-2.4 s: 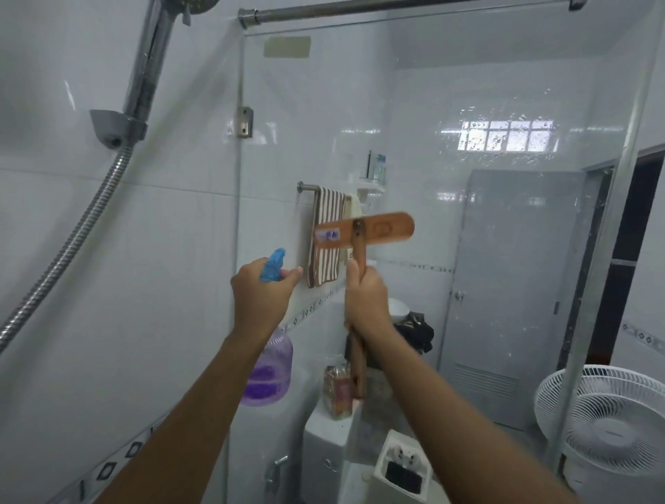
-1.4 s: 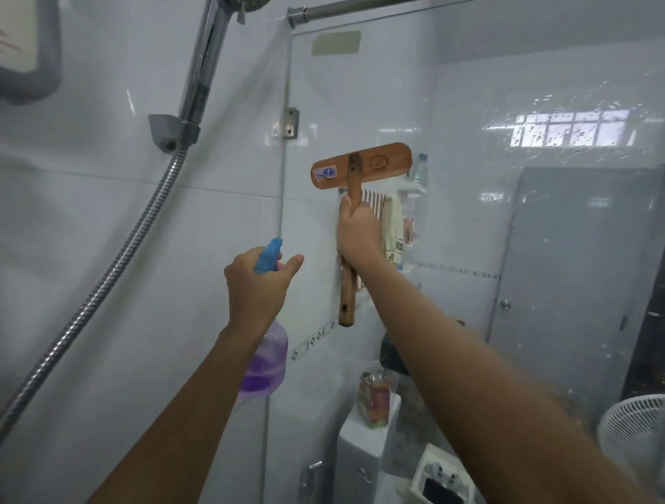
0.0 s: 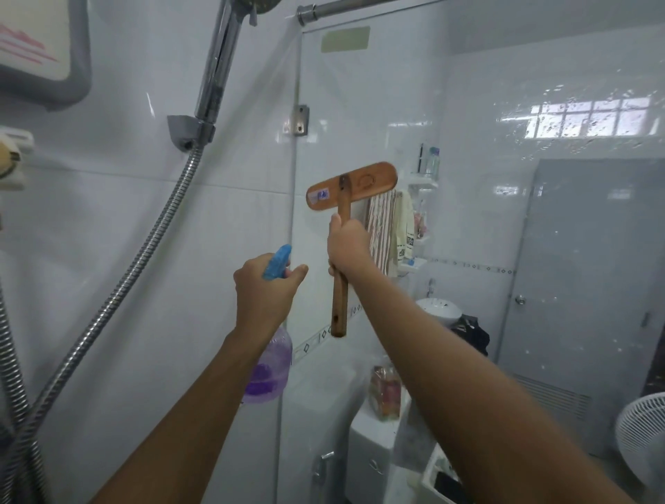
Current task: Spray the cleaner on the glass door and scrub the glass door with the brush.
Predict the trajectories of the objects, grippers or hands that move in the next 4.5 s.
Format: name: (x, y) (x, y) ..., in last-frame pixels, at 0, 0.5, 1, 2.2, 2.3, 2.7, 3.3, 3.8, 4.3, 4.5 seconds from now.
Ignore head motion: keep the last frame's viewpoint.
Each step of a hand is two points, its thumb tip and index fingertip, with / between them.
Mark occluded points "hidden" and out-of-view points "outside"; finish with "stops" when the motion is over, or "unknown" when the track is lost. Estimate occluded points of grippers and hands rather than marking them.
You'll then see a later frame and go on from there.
purple spray bottle with blue nozzle: (269, 341) (283, 344) (312, 334) (362, 434) (379, 439) (421, 459) (449, 478) outside outside outside
wooden T-shaped scrub brush: (344, 206) (373, 226) (424, 207) (456, 370) (483, 338) (549, 318) (544, 433) (601, 375) (639, 366) (625, 396)
left hand: (303, 260)/(291, 266) (319, 263)/(307, 272) (353, 254)/(337, 268) (389, 349)/(383, 357) (408, 356)/(400, 363) (467, 369)/(450, 373) (499, 387)/(477, 385) (533, 411)/(518, 404) (551, 429)/(543, 431) (562, 440)/(549, 452)
right hand: (338, 214)/(334, 233) (367, 236)/(360, 257) (418, 214)/(409, 238) (448, 386)/(436, 400) (476, 353)/(462, 369) (542, 327)/(528, 352) (539, 452)/(519, 468) (593, 393)/(572, 409) (627, 382)/(610, 407) (617, 412)/(607, 442)

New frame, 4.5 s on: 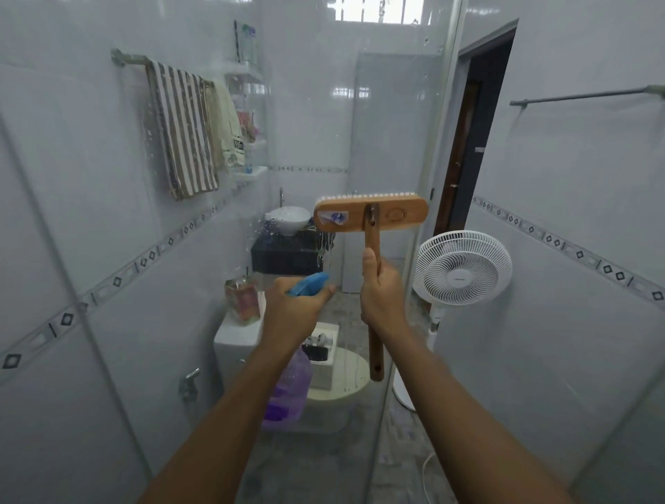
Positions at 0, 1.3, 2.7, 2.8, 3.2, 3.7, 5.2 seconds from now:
purple spray bottle with blue nozzle: (291, 366) (293, 339) (224, 330) (211, 328) (183, 332) (172, 331) (116, 320)
wooden T-shaped scrub brush: (372, 235) (366, 219) (337, 181) (327, 174) (275, 153) (257, 269) (186, 151)
left hand: (334, 282)/(324, 294) (319, 259)/(311, 264) (246, 244)/(235, 253) (230, 238)/(219, 248) (210, 233)/(197, 249) (196, 238)/(182, 247) (143, 221)/(127, 232)
right hand: (368, 249)/(362, 273) (360, 237)/(354, 256) (332, 195)/(331, 223) (322, 187)/(319, 213) (270, 166)/(271, 194) (249, 283)/(244, 303) (176, 162)/(177, 193)

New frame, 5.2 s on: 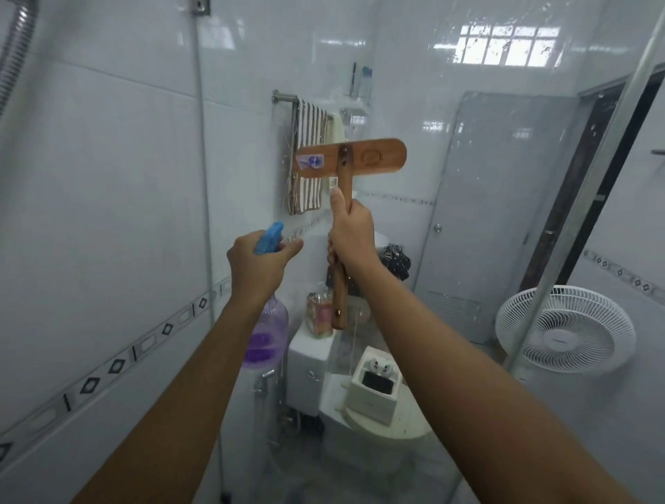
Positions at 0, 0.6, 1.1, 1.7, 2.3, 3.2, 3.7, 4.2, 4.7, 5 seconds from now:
purple spray bottle with blue nozzle: (266, 315) (268, 316) (233, 309) (207, 316) (216, 318) (266, 340) (331, 364) (357, 376) (364, 374) (365, 372)
wooden T-shaped scrub brush: (345, 181) (349, 176) (305, 171) (266, 213) (271, 230) (368, 222) (445, 249) (475, 239) (476, 240) (470, 250)
left hand: (301, 235)/(285, 242) (301, 231)/(287, 247) (259, 222)/(245, 235) (229, 234)/(217, 246) (243, 238)/(228, 242) (294, 259)/(283, 265) (374, 290)/(356, 298) (400, 296)/(386, 307) (417, 299)/(395, 306) (409, 292)/(392, 304)
right hand: (336, 189)/(328, 215) (340, 183)/(332, 209) (299, 178)/(296, 203) (258, 222)/(257, 241) (265, 238)/(264, 257) (359, 232)/(350, 257) (438, 258)/(422, 285) (469, 246)/(461, 277) (472, 246)/(462, 278) (463, 258)/(453, 289)

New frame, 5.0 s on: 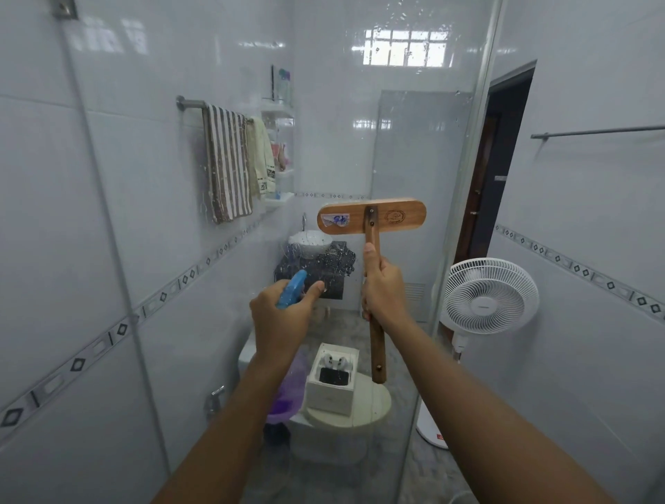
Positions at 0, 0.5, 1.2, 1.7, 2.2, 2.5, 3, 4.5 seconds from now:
purple spray bottle with blue nozzle: (288, 366) (288, 369) (341, 346) (351, 335) (311, 252) (299, 247) (279, 234) (189, 249)
wooden T-shaped scrub brush: (372, 237) (371, 265) (427, 240) (440, 192) (435, 117) (415, 116) (362, 183) (274, 102)
left hand: (322, 283)/(308, 297) (315, 288)/(306, 298) (369, 271)/(363, 275) (402, 255)/(387, 268) (363, 162)/(340, 185) (349, 153)/(323, 181) (317, 136)/(294, 161) (223, 144)/(210, 162)
right hand: (367, 244)/(363, 274) (367, 274)/(360, 301) (422, 245)/(415, 275) (438, 194)/(432, 228) (434, 115)/(424, 153) (414, 113)/(406, 152) (355, 189)/(349, 225) (269, 100)/(263, 139)

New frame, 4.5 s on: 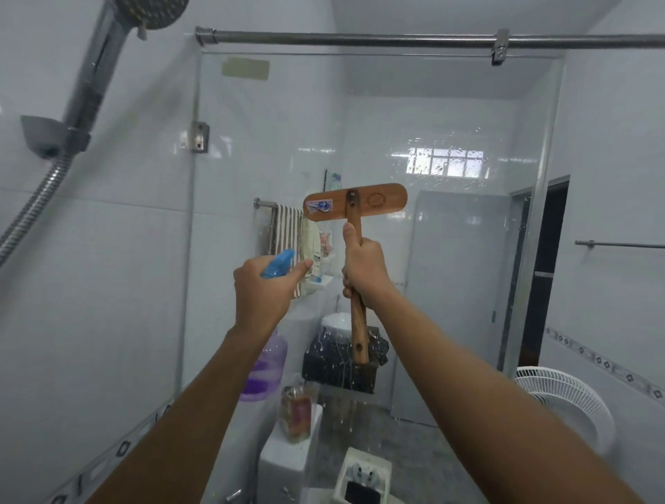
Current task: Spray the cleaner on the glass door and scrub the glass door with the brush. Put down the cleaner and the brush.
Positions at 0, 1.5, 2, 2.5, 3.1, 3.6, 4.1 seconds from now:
purple spray bottle with blue nozzle: (265, 346) (289, 387) (268, 451) outside outside outside outside
wooden T-shaped scrub brush: (354, 223) (375, 274) (334, 396) outside outside outside outside
left hand: (309, 256)/(293, 268) (318, 303)/(307, 315) (271, 357)/(261, 379) outside outside outside outside
right hand: (351, 222)/(340, 252) (369, 277)/(358, 305) (323, 407)/(311, 423) outside outside outside outside

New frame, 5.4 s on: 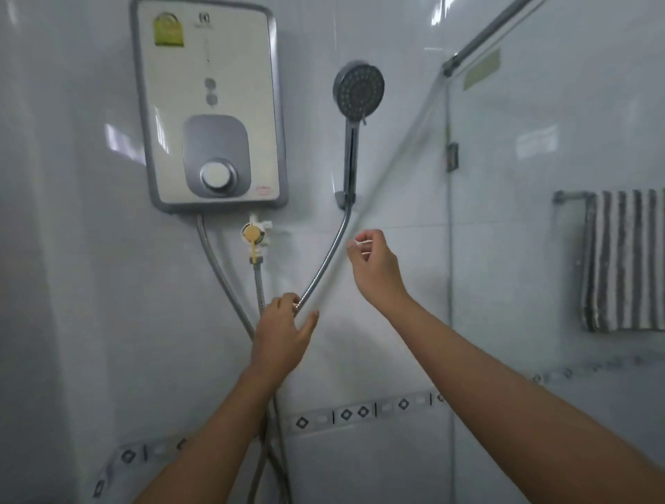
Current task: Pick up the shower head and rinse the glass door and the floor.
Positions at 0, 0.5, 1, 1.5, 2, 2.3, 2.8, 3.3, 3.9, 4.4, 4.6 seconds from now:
chrome handheld shower head: (353, 127) (353, 123) (371, 74) (345, 248) (347, 462) (363, 495) outside outside outside hidden hidden
flexible metal shower hose: (298, 308) (309, 290) (312, 273) (280, 456) outside outside outside outside outside outside outside
left hand: (314, 312)/(299, 304) (312, 292)/(301, 295) (319, 270)/(315, 283) (287, 409)/(277, 469) outside outside outside outside outside outside outside
right hand: (350, 242)/(356, 243) (342, 175)/(355, 166) (350, 126)/(346, 130) (358, 254)/(347, 267) (354, 479)/(351, 497) outside outside outside outside unknown

